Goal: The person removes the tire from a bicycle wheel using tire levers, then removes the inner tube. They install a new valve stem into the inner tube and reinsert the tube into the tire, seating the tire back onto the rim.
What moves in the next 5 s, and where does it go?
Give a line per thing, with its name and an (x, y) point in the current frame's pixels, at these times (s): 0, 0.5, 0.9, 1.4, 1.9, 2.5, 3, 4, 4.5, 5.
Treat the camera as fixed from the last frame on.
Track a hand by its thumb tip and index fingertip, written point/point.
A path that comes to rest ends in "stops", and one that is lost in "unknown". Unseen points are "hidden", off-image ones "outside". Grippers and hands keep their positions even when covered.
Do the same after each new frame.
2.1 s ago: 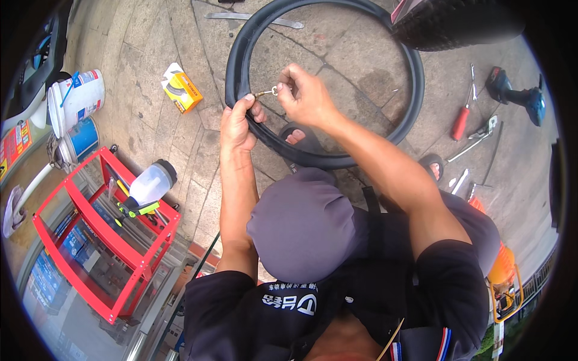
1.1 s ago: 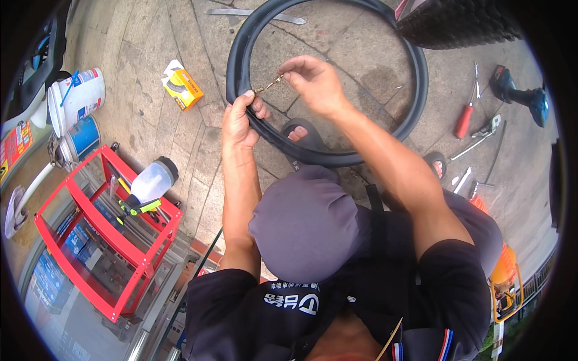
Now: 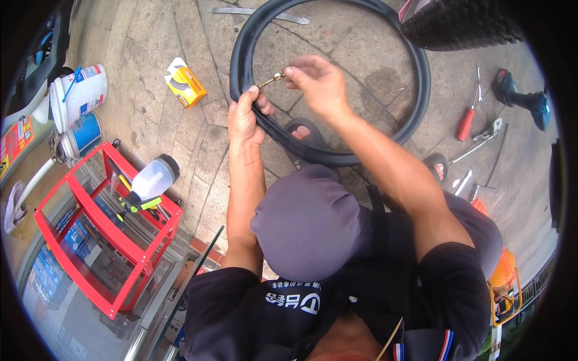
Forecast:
small metal valve core tool: (278, 77) (279, 80) (277, 80) (276, 78) (276, 76) (278, 77) (281, 79) (283, 80) (287, 79) (293, 74)
right hand: (287, 67)/(289, 63) (283, 72)/(293, 79) (280, 76)/(288, 77) (282, 71)/(281, 70) (282, 69)/(282, 66) (283, 72)/(281, 65) (289, 72)/(281, 62) (286, 79)/(282, 73) (292, 74)/(282, 70) (289, 80)/(285, 73)

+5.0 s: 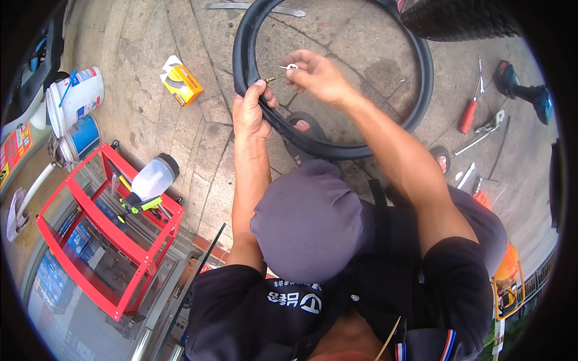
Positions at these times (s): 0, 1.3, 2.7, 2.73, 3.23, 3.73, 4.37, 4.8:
black rubber inner tube: (333, 70) (333, 58) stops
small metal valve core tool: (291, 68) (304, 59) hidden hidden hidden hidden hidden hidden
left hand: (261, 80)/(263, 85) (253, 61)/(246, 55) unknown
right hand: (286, 74)/(283, 67) (306, 58)/(300, 58) unknown

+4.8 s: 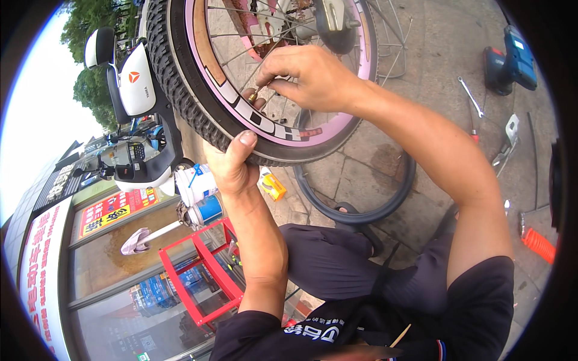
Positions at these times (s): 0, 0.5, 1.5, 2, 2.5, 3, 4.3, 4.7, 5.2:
small metal valve core tool: (262, 88) (259, 89) (265, 82) (267, 83) (278, 75) (283, 72) (289, 66) (291, 67) (280, 71)
bicycle wheel with pink rim and knobby tire: (271, 56) (270, 56) (270, 56) (274, 64) (296, 42) (290, 33) (297, 25) (296, 27) (290, 29)
left hand: (252, 133)/(228, 91) (252, 134)/(228, 91) (245, 140)/(229, 88) (248, 142)/(233, 87) (258, 137)/(244, 82) (258, 138)/(244, 82) (274, 126)/(249, 79) (268, 128)/(244, 78) (256, 134)/(241, 81)
right hand: (273, 84)/(266, 80) (268, 87)/(260, 84) (278, 75)/(274, 69) (279, 77)/(272, 71) (289, 66)/(280, 61) (293, 70)/(284, 64) (297, 66)/(291, 61) (298, 66)/(289, 63) (291, 73)/(281, 65)

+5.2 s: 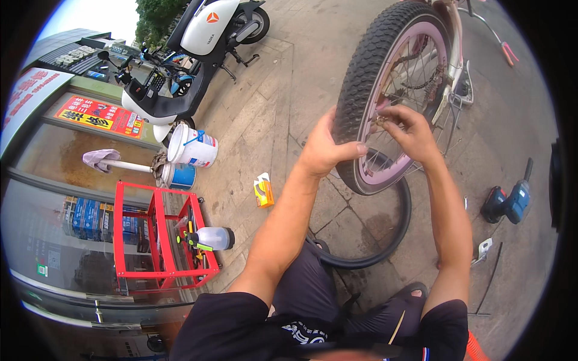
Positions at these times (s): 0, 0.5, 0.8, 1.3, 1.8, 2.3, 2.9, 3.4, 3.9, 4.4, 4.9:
bicycle wheel with pink rim and knobby tire: (397, 95) (398, 99) (397, 99) (396, 100) (396, 101) (396, 102) (395, 105) (393, 106) stops
right hand: (385, 124)/(383, 115) (386, 124)/(384, 117) (380, 125)/(377, 114) (380, 121)/(378, 111) (381, 121)/(381, 111) (377, 124)/(386, 113) (377, 126)/(379, 116) (378, 126)/(379, 114) (376, 123)/(374, 113) stops

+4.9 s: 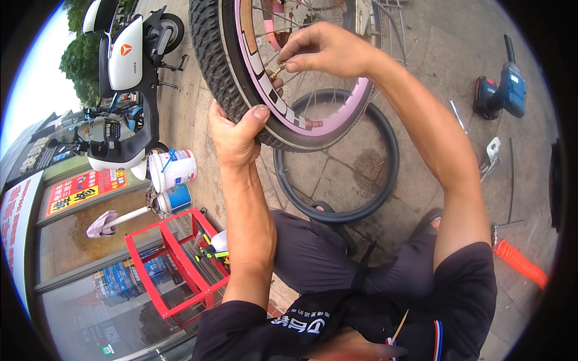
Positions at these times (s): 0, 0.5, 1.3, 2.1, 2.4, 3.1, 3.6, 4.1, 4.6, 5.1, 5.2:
bicycle wheel with pink rim and knobby tire: (291, 45) (291, 45) (290, 47) (295, 48) (290, 54) (314, 46) (316, 44) (297, 50) (297, 43) stops
orange coiled air hose with metal chuck: (520, 263) (520, 263) (520, 263) (520, 263) (520, 263) (520, 263) (525, 273) (487, 313) outside (491, 292) (486, 275)
left hand: (265, 106)/(255, 72) (265, 105)/(255, 73) (264, 104)/(256, 72) (261, 104)/(252, 70) (257, 103)/(244, 66) (255, 90)/(231, 80) (259, 88)/(235, 77) (271, 87)/(250, 76) (272, 86)/(251, 75) (273, 88)/(253, 72) (272, 89)/(252, 70)
right hand: (287, 69)/(280, 62) (286, 69)/(283, 65) (287, 64)/(283, 61) (282, 64)/(280, 59) (297, 56)/(293, 46) (467, 182)/(469, 178) (493, 232)/(498, 228) (464, 165)/(465, 161) (411, 192)/(410, 177) (299, 70)/(300, 51) (290, 76)/(292, 57)

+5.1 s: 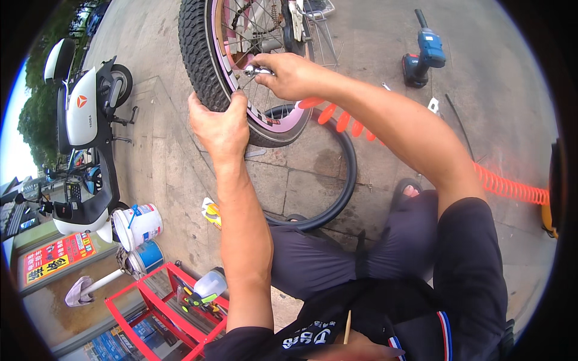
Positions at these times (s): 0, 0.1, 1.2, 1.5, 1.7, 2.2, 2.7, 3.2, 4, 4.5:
orange coiled air hose with metal chuck: (483, 178) (469, 171) (478, 140) (484, 142) (483, 152) (358, 134) (355, 138) (436, 115) (423, 114) (439, 119)
right hand: (254, 77)/(251, 64) (246, 83)/(244, 71) (355, 107)/(345, 94) (382, 123)/(376, 112) (351, 97)/(348, 86) (236, 83)/(235, 77) (233, 83)/(229, 84) (244, 86)/(232, 78) (241, 89)/(236, 79) (250, 87)/(238, 76)

